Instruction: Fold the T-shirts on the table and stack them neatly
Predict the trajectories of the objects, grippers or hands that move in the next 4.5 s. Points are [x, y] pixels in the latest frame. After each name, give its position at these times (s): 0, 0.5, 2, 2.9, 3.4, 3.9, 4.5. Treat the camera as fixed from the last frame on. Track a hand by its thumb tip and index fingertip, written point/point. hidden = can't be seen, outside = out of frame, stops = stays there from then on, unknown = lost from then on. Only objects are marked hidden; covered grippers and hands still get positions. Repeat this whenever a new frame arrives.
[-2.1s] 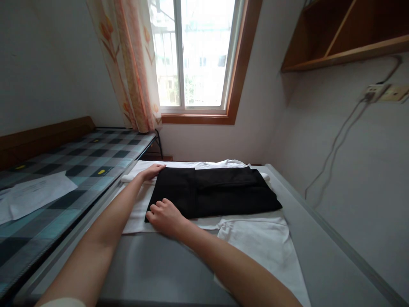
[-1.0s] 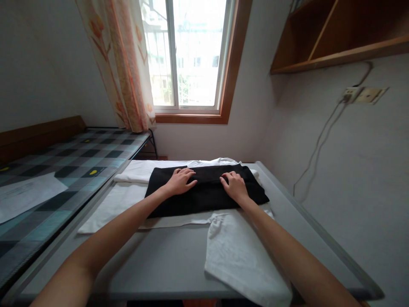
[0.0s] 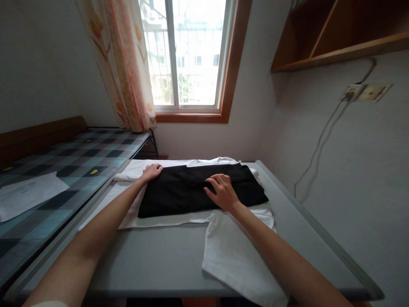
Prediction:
black T-shirt: [201, 188] [202, 188] [203, 187] [203, 188] [203, 188] [203, 188] [189, 189]
left hand: [165, 167]/[164, 170] [163, 166]/[156, 170] [186, 192]/[182, 195] [191, 187]/[194, 178] [191, 187]/[194, 177] [192, 189]/[198, 181] [191, 176]/[190, 167]
right hand: [206, 188]/[206, 182] [150, 208]/[151, 208] [189, 184]/[186, 183] [209, 176]/[209, 172] [250, 176]/[253, 176] [240, 178]/[244, 178] [204, 168]/[203, 164]

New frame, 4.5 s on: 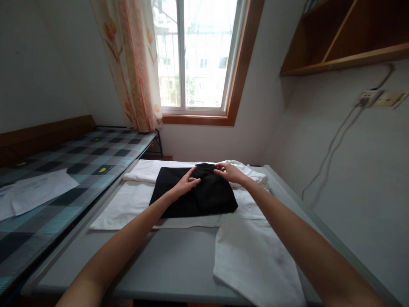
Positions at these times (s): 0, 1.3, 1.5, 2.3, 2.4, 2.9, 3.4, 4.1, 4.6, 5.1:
left hand: [200, 178]/[198, 169] [198, 186]/[199, 180] [196, 186]/[198, 180] [194, 184]/[193, 180] [191, 180]/[191, 176] [171, 167]/[165, 171] [167, 167]/[162, 170] [198, 174]/[198, 169] [203, 165]/[199, 169] [198, 168]/[197, 162]
right hand: [213, 171]/[211, 167] [211, 188]/[211, 178] [209, 189]/[210, 177] [208, 191]/[209, 178] [209, 190]/[209, 178] [163, 216]/[165, 210] [153, 215]/[155, 215] [212, 185]/[215, 178] [209, 210]/[206, 201] [199, 211]/[201, 208]

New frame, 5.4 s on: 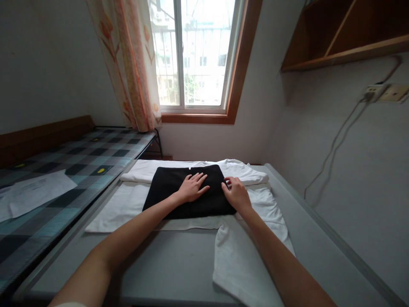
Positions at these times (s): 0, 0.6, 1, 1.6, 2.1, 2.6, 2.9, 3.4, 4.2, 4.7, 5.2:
black T-shirt: [190, 193] [191, 192] [191, 192] [214, 192] [190, 192] [190, 191] [189, 192] [189, 192] [209, 180] [210, 191] [210, 191]
left hand: [209, 186]/[209, 176] [193, 190]/[194, 183] [194, 189]/[195, 182] [200, 203]/[203, 190] [182, 170]/[185, 171] [183, 179]/[177, 168] [185, 179]/[185, 168] [184, 179]/[185, 173] [181, 166]/[177, 160] [195, 177]/[199, 169] [198, 185]/[201, 174]
right hand: [222, 184]/[221, 182] [219, 181]/[221, 182] [220, 181]/[222, 183] [243, 182]/[245, 183] [194, 183]/[191, 175] [193, 210]/[190, 191] [193, 212]/[189, 194] [196, 210]/[192, 196] [230, 173]/[233, 171] [217, 175]/[219, 168] [212, 194]/[216, 179]

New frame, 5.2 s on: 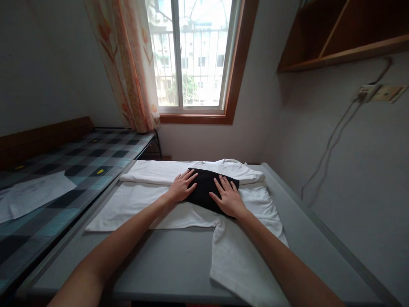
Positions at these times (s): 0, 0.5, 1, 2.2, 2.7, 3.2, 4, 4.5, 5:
black T-shirt: [208, 189] [209, 190] [207, 189] [187, 190] [210, 171] [269, 174] [274, 175] stops
white T-shirt: [195, 211] [195, 211] [191, 210] [165, 213] [176, 202] [177, 199] [179, 200] [179, 197] [179, 191]
left hand: [196, 184]/[199, 174] [180, 183]/[181, 172] [163, 183]/[163, 177] [143, 183]/[144, 180] [143, 184]/[144, 179] [143, 184]/[144, 179] [144, 184]/[144, 178] [140, 177]/[139, 172] [133, 170]/[129, 169]
right hand: [210, 193]/[214, 178] [232, 185]/[231, 178] [227, 188]/[233, 177] [205, 182]/[204, 181] [226, 166]/[225, 157] [279, 177]/[291, 172] [247, 178]/[248, 170] [223, 170]/[225, 166] [224, 170]/[228, 167]

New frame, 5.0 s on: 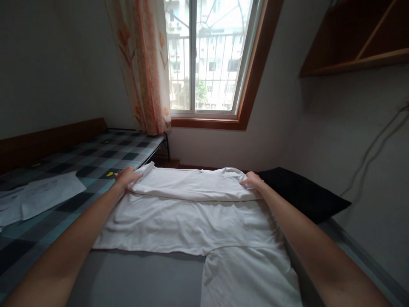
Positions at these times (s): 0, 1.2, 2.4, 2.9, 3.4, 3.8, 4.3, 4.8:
white T-shirt: [196, 213] [196, 210] [199, 202] [201, 201] [202, 194] [204, 200] [202, 205] [200, 207]
left hand: [143, 176]/[139, 175] [167, 186]/[164, 177] [169, 194]/[167, 187] [166, 209]/[168, 200] [161, 197]/[164, 198] [161, 206]/[158, 211] [161, 210]/[155, 215] [162, 202]/[160, 209]
right hand: [241, 183]/[244, 179] [234, 192]/[235, 185] [241, 192]/[243, 184] [258, 200]/[266, 203] [261, 197]/[261, 194] [262, 203]/[259, 203] [261, 211]/[259, 212] [272, 227]/[257, 202]

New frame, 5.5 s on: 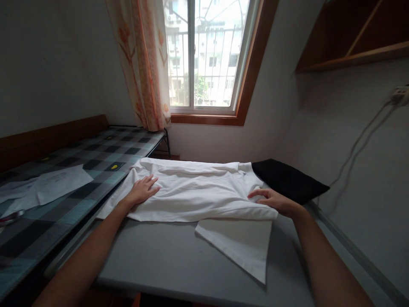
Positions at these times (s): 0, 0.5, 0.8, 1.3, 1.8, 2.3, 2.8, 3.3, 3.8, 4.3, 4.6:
left hand: [158, 188]/[158, 179] [159, 189]/[159, 180] [153, 184]/[151, 175] [152, 184]/[152, 177] [132, 180]/[133, 179] [139, 182]/[140, 178] [124, 176]/[127, 170] [161, 187]/[164, 181] [166, 192]/[168, 184] stops
right hand: [254, 203]/[249, 200] [251, 189]/[247, 185] [249, 194]/[242, 187] stops

